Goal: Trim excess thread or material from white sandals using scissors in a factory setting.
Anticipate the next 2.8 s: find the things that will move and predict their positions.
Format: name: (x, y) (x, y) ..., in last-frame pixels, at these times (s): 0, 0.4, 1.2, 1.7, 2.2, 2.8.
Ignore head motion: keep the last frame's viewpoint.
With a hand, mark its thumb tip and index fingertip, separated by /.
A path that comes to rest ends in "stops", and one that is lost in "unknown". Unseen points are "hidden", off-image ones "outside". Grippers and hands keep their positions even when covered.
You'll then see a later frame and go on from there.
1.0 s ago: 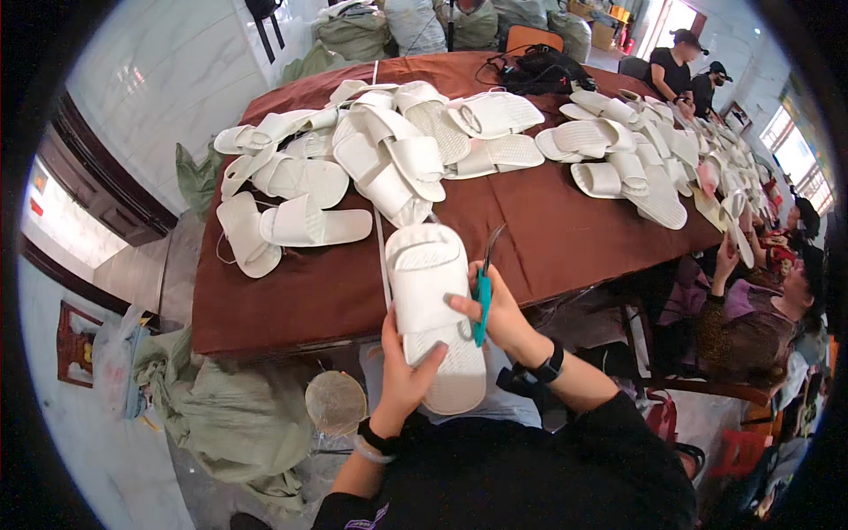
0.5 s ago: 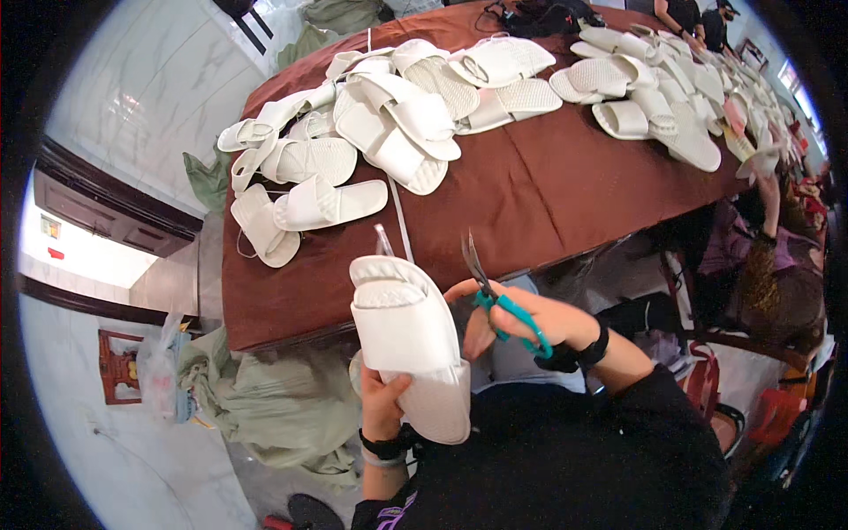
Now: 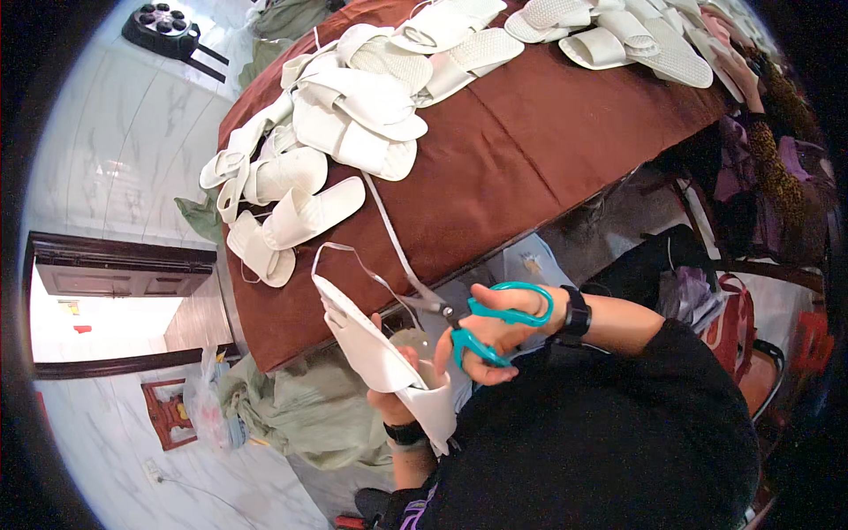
white slide sandal: (386, 363) (387, 363) (436, 302) (523, 181) (610, 24) hidden
teal-handled scissors: (466, 319) (452, 305) (481, 277) (578, 179) (649, 46) (579, 101)
thin white strip of excess material: (371, 274) (376, 272) (404, 195) (460, 323) (352, 296) hidden
left hand: (378, 374)/(370, 322) (371, 385)/(373, 320) (435, 331)/(399, 299) (430, 366)/(438, 347) (295, 410)/(300, 412) (342, 411)/(345, 407)
right hand: (476, 284)/(440, 368) (447, 268)/(429, 342) (455, 312)/(447, 262) (543, 178)/(541, 152) (633, 20)/(624, 16) (577, 106)/(567, 79)

